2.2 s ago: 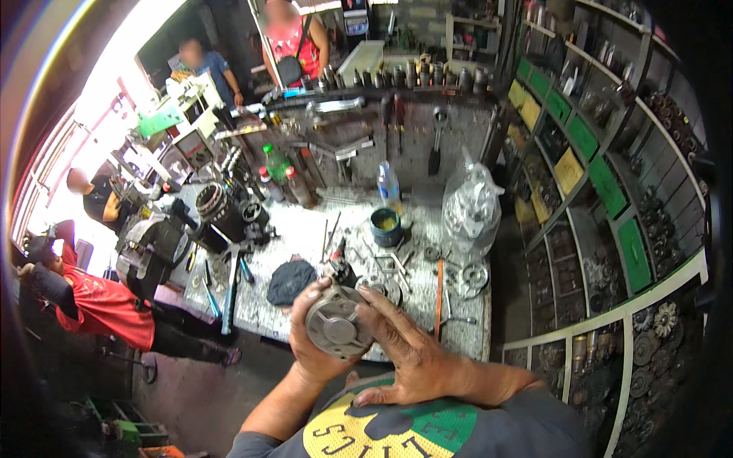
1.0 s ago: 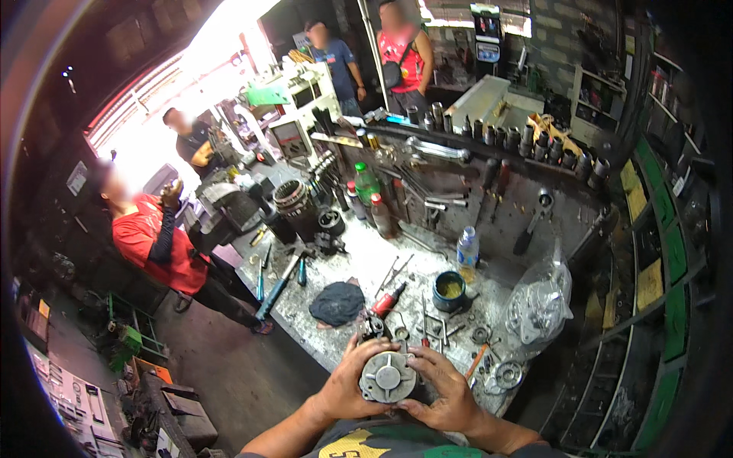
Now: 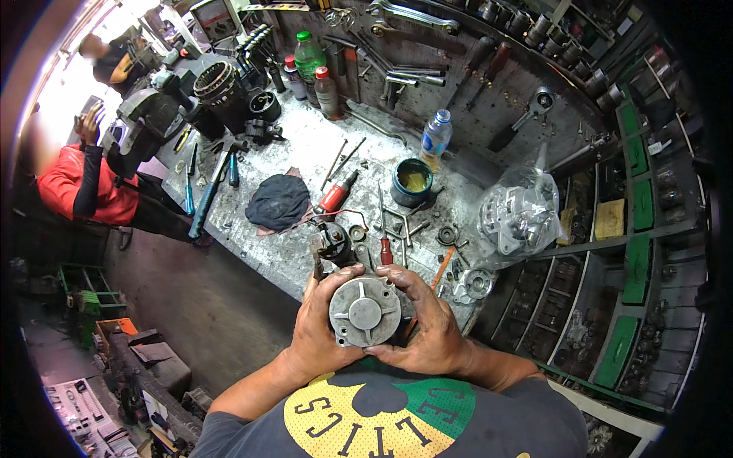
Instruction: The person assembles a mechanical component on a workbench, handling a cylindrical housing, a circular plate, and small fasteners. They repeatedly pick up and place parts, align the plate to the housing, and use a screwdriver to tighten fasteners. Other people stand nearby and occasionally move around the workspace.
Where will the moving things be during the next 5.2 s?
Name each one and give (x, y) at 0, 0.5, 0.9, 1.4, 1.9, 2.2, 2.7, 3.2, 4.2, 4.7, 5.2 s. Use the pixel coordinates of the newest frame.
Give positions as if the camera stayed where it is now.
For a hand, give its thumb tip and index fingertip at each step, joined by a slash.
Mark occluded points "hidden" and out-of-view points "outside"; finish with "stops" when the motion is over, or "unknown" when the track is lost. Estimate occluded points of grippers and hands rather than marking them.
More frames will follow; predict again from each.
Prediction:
round silver starter motor end cap: (365, 311) (363, 313) (336, 339) (367, 311) stops
left hand: (383, 339)/(349, 270) (383, 337)/(357, 269) (389, 333)/(364, 272) (374, 335)/(345, 270) (285, 291)/(275, 252) (286, 292)/(293, 260) (250, 277)/(262, 255) (251, 274)/(261, 257) (274, 300)/(274, 279) (269, 272)/(273, 254) (363, 163)/(365, 159)
right hand: (369, 349)/(390, 271) (411, 334)/(420, 274) (271, 269)/(314, 303) (464, 268)/(464, 284) (395, 335)/(422, 262) (350, 339)/(390, 259) (368, 343)/(430, 285) (352, 319)/(426, 268) (438, 252)/(440, 244) (438, 246)/(441, 238) (433, 324)/(447, 314)

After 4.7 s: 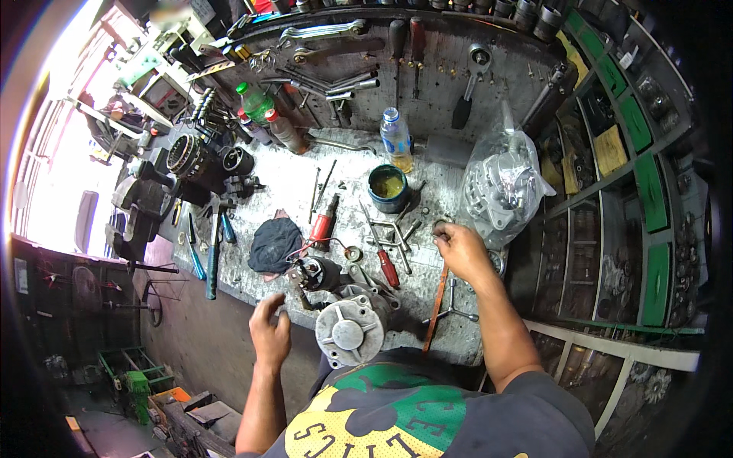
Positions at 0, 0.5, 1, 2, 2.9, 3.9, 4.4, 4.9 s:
left hand: (282, 313)/(281, 295) (344, 184)/(345, 179) (275, 204)/(278, 207) (290, 349)/(294, 344) (300, 316)/(309, 305) (303, 311)/(312, 299) (296, 321)/(300, 305) (311, 371)/(314, 346)
right hand: (436, 241)/(437, 232) (450, 320)/(462, 307) (418, 369)/(422, 360) (391, 307)/(394, 293) (408, 290)/(429, 281) (396, 289)/(421, 278) (390, 291)/(414, 286) (325, 393)/(308, 370)

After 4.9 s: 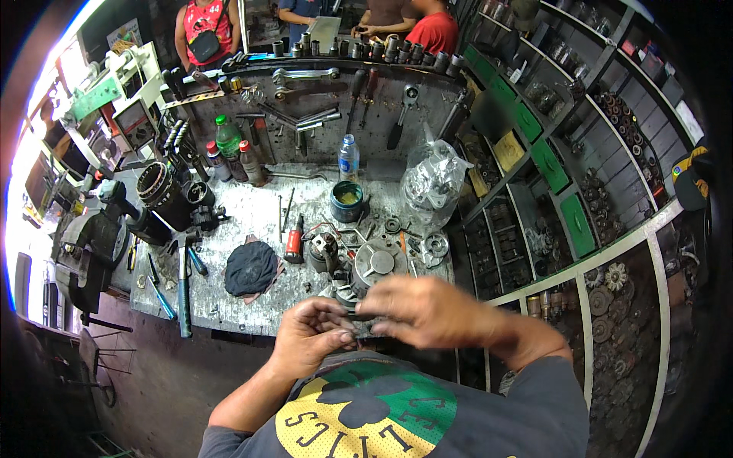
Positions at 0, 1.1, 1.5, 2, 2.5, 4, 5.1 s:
left hand: (345, 334)/(339, 311) (375, 295)/(363, 238) (375, 296)/(363, 239) unknown
right hand: (375, 331)/(357, 307) (376, 288)/(390, 280) (372, 294)/(385, 278) (382, 295)/(389, 280) (381, 290)/(394, 277) outside unknown

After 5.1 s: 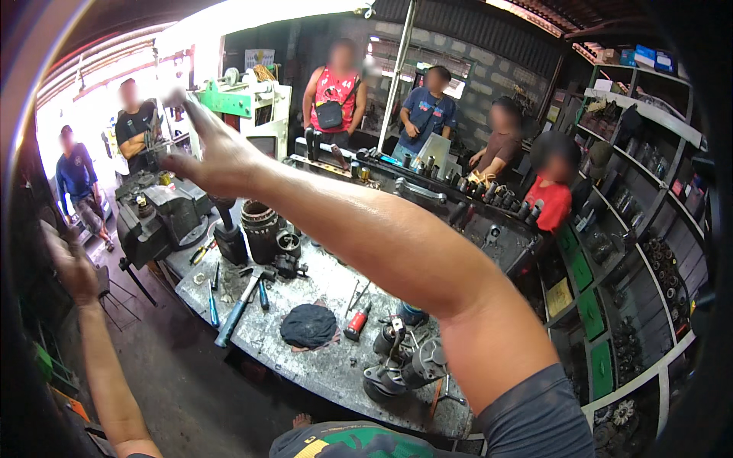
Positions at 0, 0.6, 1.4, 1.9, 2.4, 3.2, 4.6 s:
left hand: (70, 234)/(56, 227) (314, 375)/(312, 359) (433, 372)/(434, 359) (436, 374)/(435, 364) (435, 372)/(435, 363) (435, 370)/(433, 362) (420, 375)/(426, 367)
right hand: (156, 153)/(203, 107) (424, 346)/(422, 333) (440, 347)/(452, 340) (445, 348)/(456, 344) (449, 347)/(459, 344) (450, 348)/(458, 344) (441, 351)/(444, 345)

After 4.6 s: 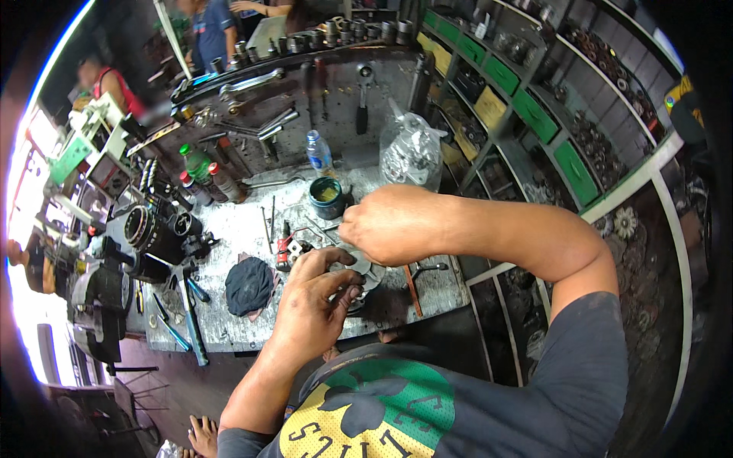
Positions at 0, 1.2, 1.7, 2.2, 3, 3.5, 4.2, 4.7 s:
Y-shaped socket wrench: (419, 269) (419, 269) (419, 269) (419, 269) (419, 269) (419, 269) (418, 250) (417, 233)
left hand: (355, 293)/(355, 281) (367, 284)/(361, 273) (362, 275)/(358, 263) (371, 271)/(368, 259) (366, 260)/(361, 251) (374, 449)/(365, 450) (395, 447)/(386, 448) (348, 364)/(327, 356)
right hand: (365, 247)/(368, 236) (371, 243)/(379, 230) (301, 227)/(250, 161) (318, 277)/(309, 260) (368, 222)/(369, 211) (344, 215)/(348, 207) (413, 251)/(406, 247) (421, 237)/(417, 235)

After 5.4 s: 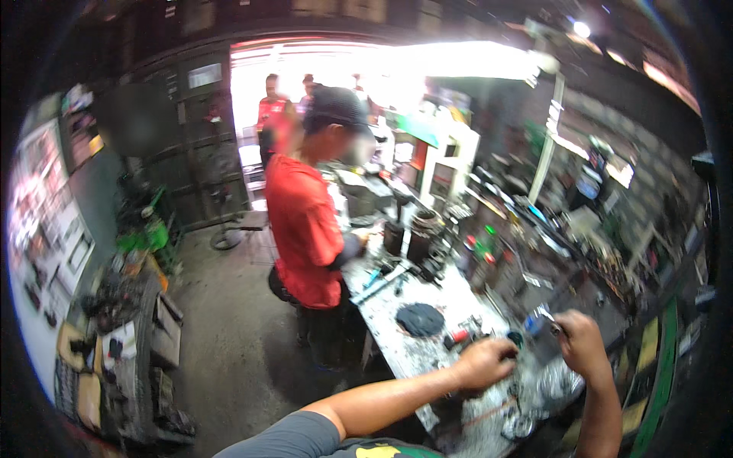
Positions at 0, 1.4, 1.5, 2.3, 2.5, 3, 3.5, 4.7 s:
Y-shaped socket wrench: (552, 322) (479, 423) (479, 423) (479, 423) (479, 423) (479, 423) hidden hidden
left hand: (510, 365)/(513, 352) (499, 368)/(503, 356) (501, 368)/(505, 356) outside outside (260, 400)/(260, 393) (245, 438)/(240, 435) outside
right hand: (560, 336)/(555, 326) (539, 354)/(542, 342) (532, 354)/(534, 345) (459, 435)/(465, 432) (411, 448)/(420, 446) (362, 438)/(371, 436) (375, 456)/(387, 454) outside/(607, 446)

